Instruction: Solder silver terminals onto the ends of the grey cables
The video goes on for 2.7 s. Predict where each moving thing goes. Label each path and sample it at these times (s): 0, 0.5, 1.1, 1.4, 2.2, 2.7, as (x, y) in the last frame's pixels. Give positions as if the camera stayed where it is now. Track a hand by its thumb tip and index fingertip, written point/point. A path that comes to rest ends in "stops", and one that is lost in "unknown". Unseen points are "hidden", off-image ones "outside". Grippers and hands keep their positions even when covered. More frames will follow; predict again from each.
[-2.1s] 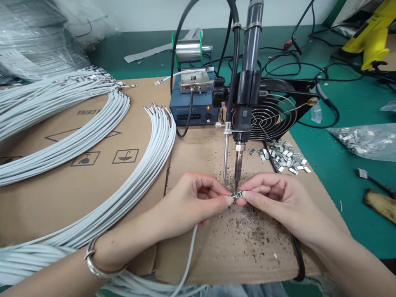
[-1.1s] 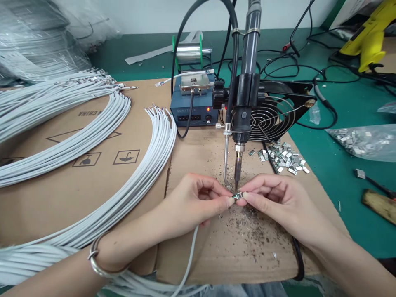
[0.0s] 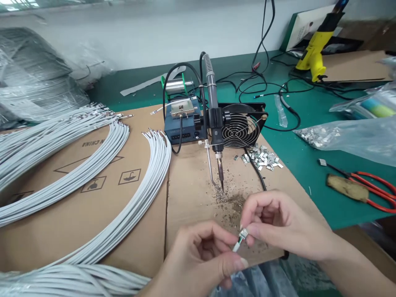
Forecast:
grey cable: (236, 247) outside outside outside (241, 290) (240, 287)
silver terminal: (244, 234) (245, 260) (250, 282) (250, 283) (249, 286) (247, 282)
left hand: (255, 261)/(237, 250) (251, 283)/(244, 276) (250, 290)/outside (249, 290)/outside (242, 296)/outside (236, 293)/outside
right hand: (241, 231)/(244, 235) (243, 261)/(245, 259) (246, 280)/(248, 278) (246, 285)/(248, 278) (245, 294)/(251, 284) (243, 289)/(251, 284)

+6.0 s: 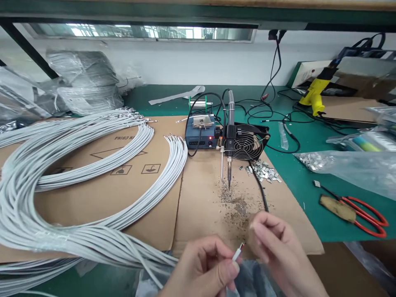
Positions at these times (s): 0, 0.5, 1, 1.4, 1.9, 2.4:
grey cable: (236, 256) (232, 250) (231, 241) (226, 237) (228, 234) (230, 241)
left hand: (244, 260)/(234, 268) (238, 252)/(229, 267) (224, 245)/(229, 253) (230, 241)/(227, 256) (230, 240)/(227, 253) (236, 246)/(226, 261)
right hand: (249, 226)/(255, 246) (234, 243)/(235, 251) (236, 239)/(233, 246) (229, 233)/(230, 239) (229, 229)/(235, 237) (227, 245)/(233, 244)

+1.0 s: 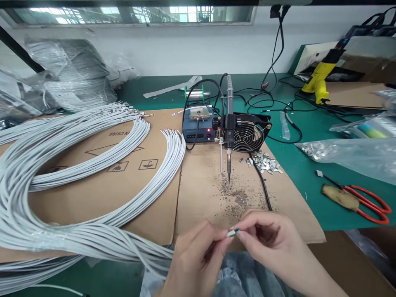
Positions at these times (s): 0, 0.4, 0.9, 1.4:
left hand: (224, 238)/(228, 246) (230, 234)/(227, 249) (229, 234)/(227, 246) (236, 240)/(227, 254)
right hand: (236, 232)/(233, 240) (229, 227)/(229, 233) (228, 223)/(235, 231) (227, 238)/(233, 237)

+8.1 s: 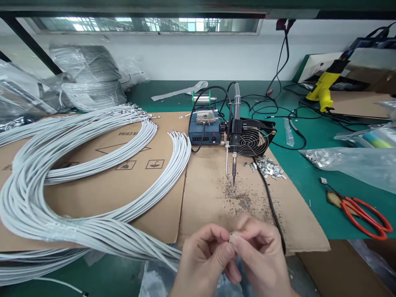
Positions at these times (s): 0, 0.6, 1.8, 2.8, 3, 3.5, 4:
grey cable: (231, 240) (227, 252) (233, 236) (230, 235) (224, 234) (229, 237) (229, 234)
left hand: (236, 239)/(230, 249) (229, 247)/(231, 263) (234, 238)/(234, 249) (234, 235)/(222, 250) (229, 234)/(217, 249) (235, 237)/(226, 249) (236, 234)/(228, 246)
right hand: (234, 236)/(238, 246) (230, 240)/(227, 248) (236, 232)/(242, 241) (247, 217)/(258, 234) (258, 212)/(266, 223) (229, 232)/(232, 239) (230, 232)/(235, 236)

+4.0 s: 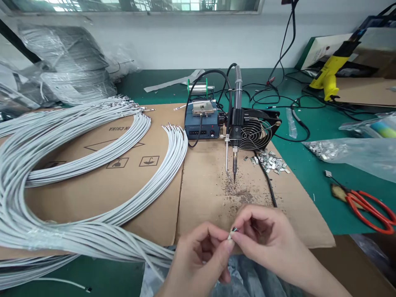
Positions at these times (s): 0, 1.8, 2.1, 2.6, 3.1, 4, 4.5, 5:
grey cable: (230, 237) (211, 231) (209, 220) (211, 216) (211, 214) (211, 214) (211, 215) (207, 217)
silver terminal: hidden (272, 163) (260, 169) (237, 182) stops
left hand: (238, 238)/(229, 249) (227, 200)/(219, 210) (230, 188)/(225, 190) (233, 187)/(231, 189) stops
right hand: (231, 234)/(237, 238) (274, 165)/(274, 169) (245, 189)/(249, 194) (235, 183)/(235, 185) (235, 181)/(235, 183) (235, 181)/(236, 183) (235, 184)/(236, 183) (235, 185)/(237, 184)

